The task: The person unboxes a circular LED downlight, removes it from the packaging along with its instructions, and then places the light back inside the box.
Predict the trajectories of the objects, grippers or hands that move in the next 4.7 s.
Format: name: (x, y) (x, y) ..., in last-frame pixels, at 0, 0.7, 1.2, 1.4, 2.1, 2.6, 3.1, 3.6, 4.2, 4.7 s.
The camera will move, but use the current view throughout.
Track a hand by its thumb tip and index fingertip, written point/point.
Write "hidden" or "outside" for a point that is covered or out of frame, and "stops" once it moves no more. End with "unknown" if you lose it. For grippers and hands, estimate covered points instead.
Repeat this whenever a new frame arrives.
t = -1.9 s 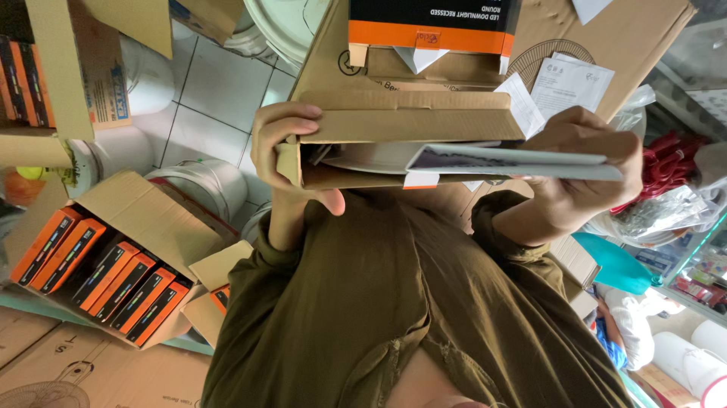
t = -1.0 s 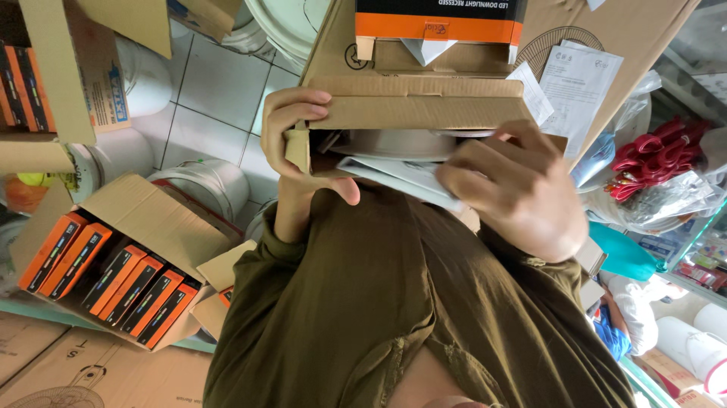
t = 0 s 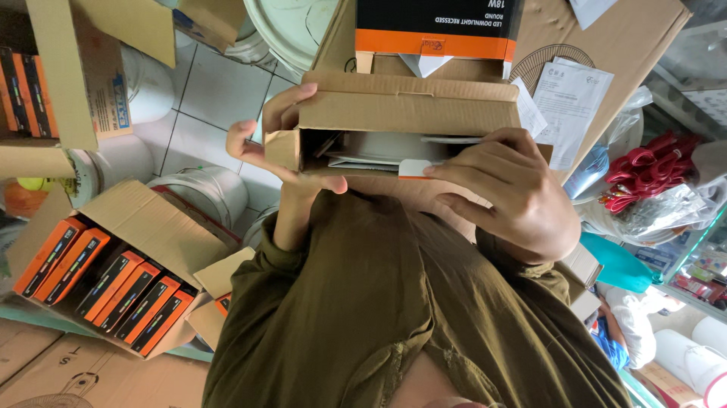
black and orange downlight box: (403, 142) (413, 142) (410, 143) (410, 132) (405, 111) (407, 106) (410, 109) stops
left hand: (351, 189)/(255, 121) (310, 163)/(325, 137) (354, 188)/(337, 159) (388, 166)/(369, 131) (394, 168)/(390, 165) (388, 155)/(391, 157) (394, 158)/(380, 152) (302, 197)/(249, 153) (317, 130)/(316, 118) (324, 129)/(320, 124)
right hand: (438, 200)/(434, 172) (502, 160)/(523, 83) (513, 157)/(511, 157) (505, 127)/(519, 116) (534, 112)/(536, 102) (541, 115)/(514, 107) (521, 130)/(497, 102) (511, 118)/(533, 109) (490, 142)/(504, 127) (477, 143)/(491, 142)

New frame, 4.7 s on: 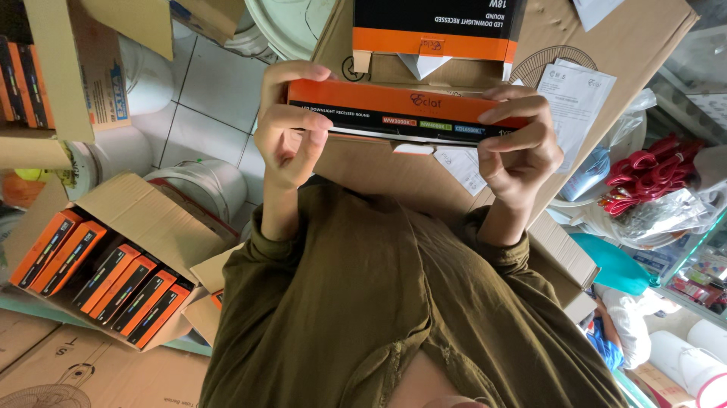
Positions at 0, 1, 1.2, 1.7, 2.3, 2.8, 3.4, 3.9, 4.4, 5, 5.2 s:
black and orange downlight box: (409, 113) (415, 105) (418, 106) (417, 94) (432, 116) (325, 193) (233, 219) (135, 248) (114, 278) (162, 267) (188, 269)
left hand: (326, 125)/(322, 120) (366, 118)/(328, 116) (367, 121)/(329, 119) (371, 135)/(327, 132) (352, 223)/(303, 181) (240, 327)/(197, 313) (197, 342)/(168, 348) (183, 271)/(158, 295) stops
right hand: (477, 145)/(491, 143) (419, 140)/(422, 142) (429, 129)/(426, 136) (420, 136)/(450, 78) (404, 183)/(400, 154) (288, 282)/(235, 268) (195, 302)/(157, 286) (108, 312)/(79, 294) (95, 344)/(67, 328) (148, 306)/(114, 308) (128, 293)/(80, 290)

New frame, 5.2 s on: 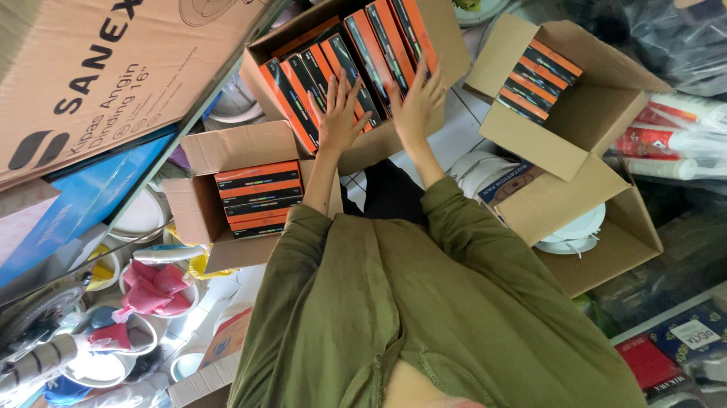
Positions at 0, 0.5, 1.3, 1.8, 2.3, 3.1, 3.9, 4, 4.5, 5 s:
round white LED downlight: hidden hidden hidden (649, 241) (680, 245) outside outside outside outside outside
left hand: (372, 112)/(358, 77) (369, 110)/(352, 77) (401, 114)/(400, 91) (406, 113)/(400, 87) (539, 170)/(562, 160) (698, 255)/(714, 229) (603, 352)/(601, 341) (590, 362)/(588, 352) outside/(465, 392) (398, 392)/(407, 366)
right hand: (391, 78)/(428, 48) (388, 87)/(413, 53) (387, 104)/(410, 69) (471, 153)/(475, 136) (669, 253)/(682, 267) (699, 351)/(701, 342) outside outside outside outside

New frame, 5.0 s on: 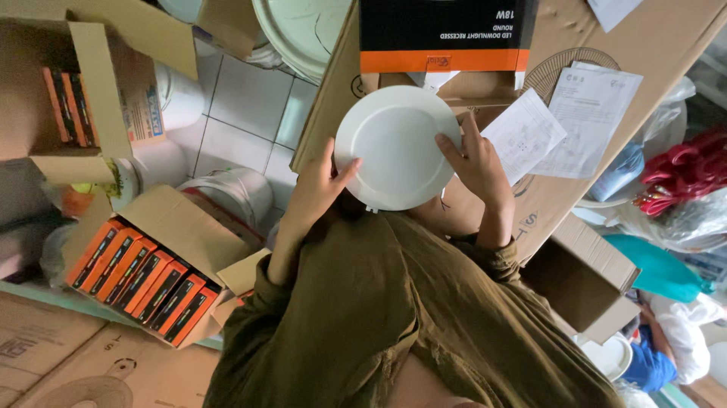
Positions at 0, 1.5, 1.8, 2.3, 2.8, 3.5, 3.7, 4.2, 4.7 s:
round white LED downlight: (398, 147) (387, 190) stops
black and orange downlight box: (445, 32) outside (248, 22) (363, 69) (377, 89) (362, 130) (370, 150) (373, 192) (362, 196)
folded white instruction leaflet: (434, 79) (459, 21) (475, 8) outside stops
left hand: (358, 163)/(339, 151) outside (182, 17)/(172, 9) (277, 95)/(281, 73) (267, 118)/(246, 100) (286, 148)/(201, 84) (296, 184)/(235, 128) (305, 222)/(237, 192) (294, 232)/(259, 208)
right hand: (439, 137)/(453, 128) (459, 83)/(469, 79) (459, 71)/(466, 57) (456, 103)/(496, 42) (484, 106)/(466, 91) (435, 154)/(468, 92) (436, 168)/(524, 93) (452, 216)/(466, 172) (431, 215)/(482, 141)

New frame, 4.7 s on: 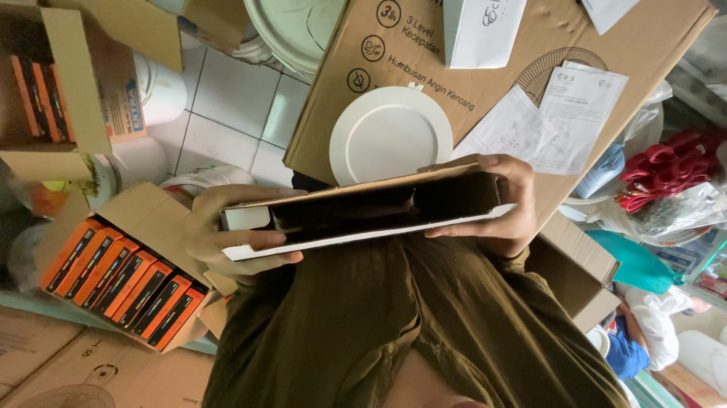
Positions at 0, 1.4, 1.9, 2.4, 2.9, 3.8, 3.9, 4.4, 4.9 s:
black and orange downlight box: (369, 213) (391, 181) (374, 169) (383, 173) (381, 164) (385, 154) (382, 154) (380, 152) (376, 149)
left hand: (302, 250)/(273, 231) (282, 230)/(262, 217) (283, 240)/(292, 200) (278, 237)/(245, 212) (266, 190)/(248, 203) (258, 206)/(280, 174) (251, 194)/(285, 175) (278, 219)/(278, 171) (269, 206)/(272, 167)
right hand: (434, 231)/(488, 163) (510, 168)/(520, 157) (484, 190)/(482, 152) (514, 206)/(559, 161) (509, 188)/(578, 148) (532, 151)/(500, 130) (547, 150)/(496, 136) (511, 134)/(493, 132) (501, 120)/(487, 123)

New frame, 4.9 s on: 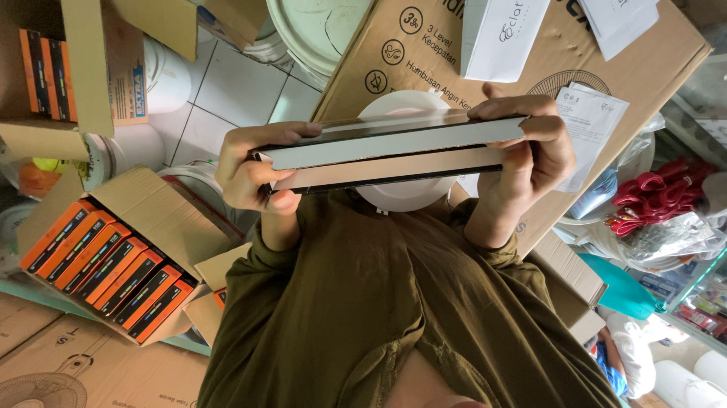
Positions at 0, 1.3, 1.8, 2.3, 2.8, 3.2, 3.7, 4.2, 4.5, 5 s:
black and orange downlight box: (392, 151) (399, 147) (398, 146) (410, 144) (410, 152) (411, 153) (403, 154) (390, 138) (381, 89) (392, 107)
left hand: (283, 200)/(284, 162) (313, 179)/(301, 143) (284, 178)/(282, 131) (331, 135)/(295, 122) (338, 145)/(302, 145) (333, 152)/(314, 150) (344, 217)/(299, 140) (325, 271)/(300, 184) (242, 123)/(223, 41) (305, 174)/(236, 79)
right hand: (516, 132)/(500, 134) (536, 131)/(543, 114) (537, 130)/(542, 114) (495, 140)/(523, 125) (495, 144)/(530, 151) (497, 139)/(526, 140) (474, 187)/(519, 103) (478, 185)/(514, 140) (448, 194)/(476, 184) (456, 133)/(468, 101)

